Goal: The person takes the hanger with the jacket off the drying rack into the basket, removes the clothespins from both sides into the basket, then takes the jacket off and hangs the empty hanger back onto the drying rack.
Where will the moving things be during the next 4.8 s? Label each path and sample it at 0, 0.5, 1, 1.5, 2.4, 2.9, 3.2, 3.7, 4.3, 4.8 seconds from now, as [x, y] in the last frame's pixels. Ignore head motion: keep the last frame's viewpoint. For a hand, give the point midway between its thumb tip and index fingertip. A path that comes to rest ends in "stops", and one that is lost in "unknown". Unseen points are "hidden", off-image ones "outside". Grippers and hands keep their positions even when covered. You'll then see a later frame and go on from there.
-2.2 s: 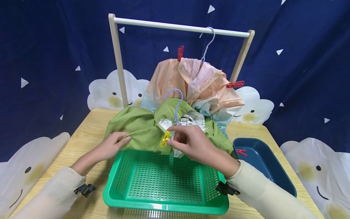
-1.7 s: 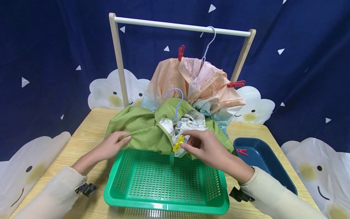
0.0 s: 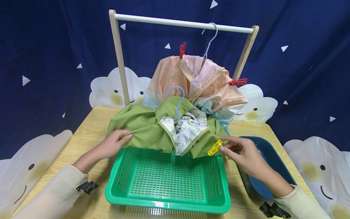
yellow clothespin: [215, 148] [227, 145] [239, 145] [249, 144] [246, 147] [243, 151] [246, 154] [247, 159] stops
right hand: [220, 144] [231, 142] [246, 143] [254, 142] [249, 144] [246, 150] [248, 153] [253, 158] [250, 150] [241, 143]

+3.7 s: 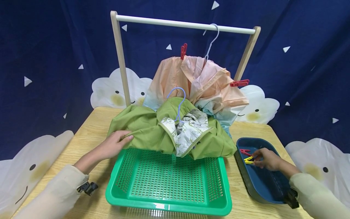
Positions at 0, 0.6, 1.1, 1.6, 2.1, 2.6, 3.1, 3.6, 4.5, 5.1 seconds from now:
lavender-blue wire hanger: [179, 120] [179, 121] [180, 121] [179, 121] [180, 121] [180, 118] [173, 116] [165, 109] [162, 108] [160, 103]
left hand: [137, 135] [137, 136] [140, 131] [145, 130] [147, 129] [144, 125] [138, 119] [131, 116] [130, 116] [133, 116]
right hand: [254, 160] [252, 152] [243, 145] [220, 135] [195, 131] [196, 128] [215, 128] [226, 123] [230, 124] [216, 134]

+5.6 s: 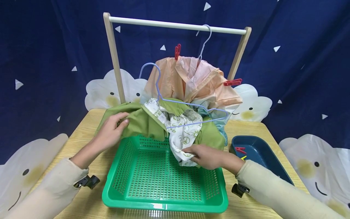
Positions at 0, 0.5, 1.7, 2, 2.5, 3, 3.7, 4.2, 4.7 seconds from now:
green jacket with patterned lining: [163, 124] [164, 126] [163, 129] stops
lavender-blue wire hanger: [161, 105] [166, 112] [169, 118] [170, 118] [171, 120] [174, 125] [173, 124] [168, 128] [173, 128]
left hand: [133, 118] [135, 119] [137, 124] [137, 125] [137, 124] [140, 129] [142, 128] [152, 125] [140, 120]
right hand: [187, 154] [181, 162] [178, 165] [178, 159] [191, 127] [197, 135] [197, 136] [195, 140] [200, 139]

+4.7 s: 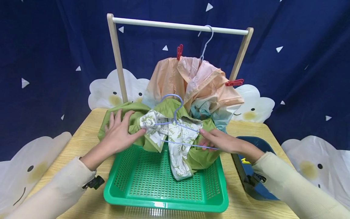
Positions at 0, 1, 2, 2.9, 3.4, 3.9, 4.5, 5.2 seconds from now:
green jacket with patterned lining: [166, 130] [168, 130] [168, 129] [173, 137] [172, 137] stops
lavender-blue wire hanger: [174, 127] [186, 124] [200, 121] [212, 102] [208, 103] [203, 104] [200, 104] [193, 101]
left hand: [142, 119] [125, 120] [114, 115] [148, 119] [168, 143] [172, 157] [176, 162] [178, 164]
right hand: [201, 139] [211, 135] [222, 133] [228, 120] [225, 121] [220, 121] [218, 120] [214, 117]

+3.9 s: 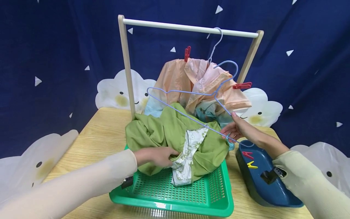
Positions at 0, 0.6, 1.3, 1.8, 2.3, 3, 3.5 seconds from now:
lavender-blue wire hanger: [210, 106] [206, 106] [200, 103] [198, 97] [191, 89] [185, 73] [179, 66]
left hand: [178, 158] [181, 163] [183, 166] [182, 163] [180, 151] [177, 144] [176, 146]
right hand: [227, 123] [225, 123] [221, 119] [219, 113] [213, 105] [207, 89] [199, 84]

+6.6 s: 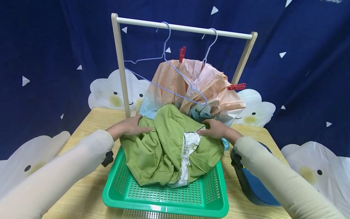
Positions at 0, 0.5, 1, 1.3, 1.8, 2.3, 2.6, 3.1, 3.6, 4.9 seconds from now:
green jacket with patterned lining: [172, 144] [172, 144] [172, 141] [172, 139] [170, 134] [171, 138] [172, 146] [171, 154] [171, 156] [171, 157]
left hand: [148, 120] [145, 119] [144, 118] [143, 114] [144, 104] [157, 112] [164, 127] [167, 159] [166, 169] [166, 170]
right hand: [201, 126] [200, 125] [205, 124] [203, 122] [203, 119] [194, 124] [186, 136] [177, 163] [177, 173] [179, 172]

